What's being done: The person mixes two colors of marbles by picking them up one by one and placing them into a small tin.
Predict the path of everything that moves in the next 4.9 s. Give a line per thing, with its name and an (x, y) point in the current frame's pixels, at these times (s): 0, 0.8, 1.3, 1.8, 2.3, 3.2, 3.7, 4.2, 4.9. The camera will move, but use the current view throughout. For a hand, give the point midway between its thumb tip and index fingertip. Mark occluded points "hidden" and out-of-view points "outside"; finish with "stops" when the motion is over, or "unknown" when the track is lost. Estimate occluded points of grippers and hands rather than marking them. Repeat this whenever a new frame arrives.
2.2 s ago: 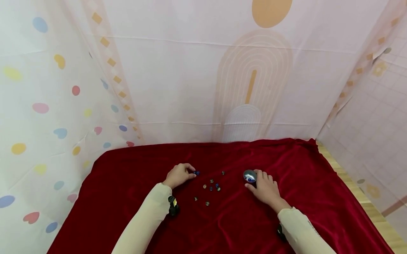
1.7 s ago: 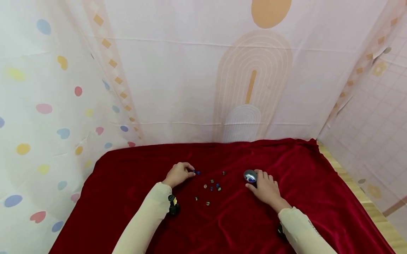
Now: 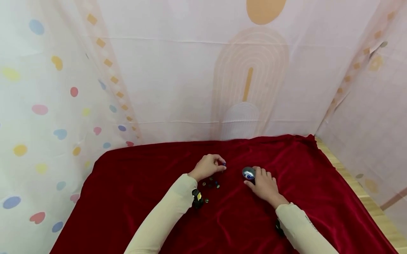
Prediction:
blue glass marble: hidden (235, 168) (241, 168) (246, 173) hidden hidden hidden hidden hidden

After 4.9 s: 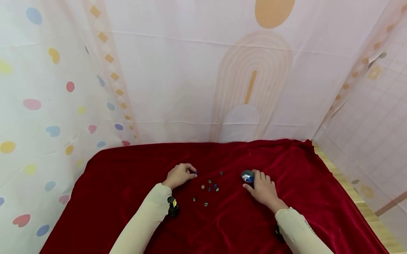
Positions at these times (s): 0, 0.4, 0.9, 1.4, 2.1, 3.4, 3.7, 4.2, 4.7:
blue glass marble: (195, 173) (197, 172) (207, 169) (218, 168) (233, 170) hidden hidden hidden hidden
left hand: (188, 173) (190, 172) (199, 170) (209, 169) (225, 171) (233, 173) (224, 170) (211, 172) (199, 176)

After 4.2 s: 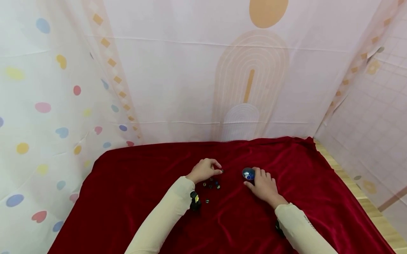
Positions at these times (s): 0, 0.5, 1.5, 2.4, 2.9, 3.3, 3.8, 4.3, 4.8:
green glass marble: (196, 197) (196, 197) (196, 197) (195, 195) (199, 191) (212, 183) (224, 177) (237, 174) (245, 171)
left hand: (212, 170) (200, 173) (190, 187) (188, 195) (192, 191) (203, 184) (216, 178) (229, 174) (236, 171)

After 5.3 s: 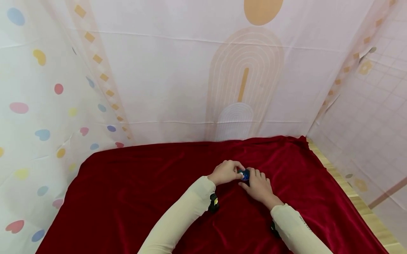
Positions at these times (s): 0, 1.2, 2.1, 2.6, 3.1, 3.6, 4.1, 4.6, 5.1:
yellow-green glass marble: (198, 186) (198, 186) (198, 186) (198, 186) (200, 184) (210, 175) (222, 174) (234, 172) (243, 172)
left hand: (234, 173) (203, 174) (190, 186) (190, 187) (192, 183) (203, 176) (213, 173) (225, 172) (233, 172)

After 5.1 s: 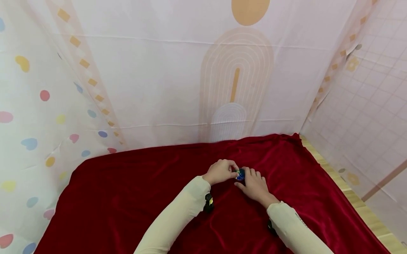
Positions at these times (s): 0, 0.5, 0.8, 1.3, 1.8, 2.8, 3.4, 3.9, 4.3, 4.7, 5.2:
blue glass marble: (201, 190) (201, 190) (201, 190) (201, 190) (201, 190) (201, 190) (201, 189) (201, 189) (207, 180) (219, 175) (230, 173)
left hand: (228, 172) (228, 173) (225, 174) (215, 175) (208, 179) (193, 189) (193, 190) (193, 189) (199, 181) (210, 176) (221, 174)

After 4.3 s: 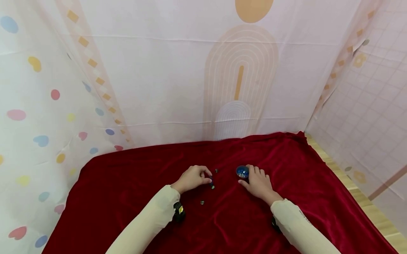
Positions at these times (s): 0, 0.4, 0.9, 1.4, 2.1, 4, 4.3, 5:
blue glass marble: (211, 177) (223, 173) (233, 171) (238, 168) hidden hidden hidden hidden
left hand: (203, 178) (214, 174) (225, 171) (229, 169) (226, 169) (193, 199) stops

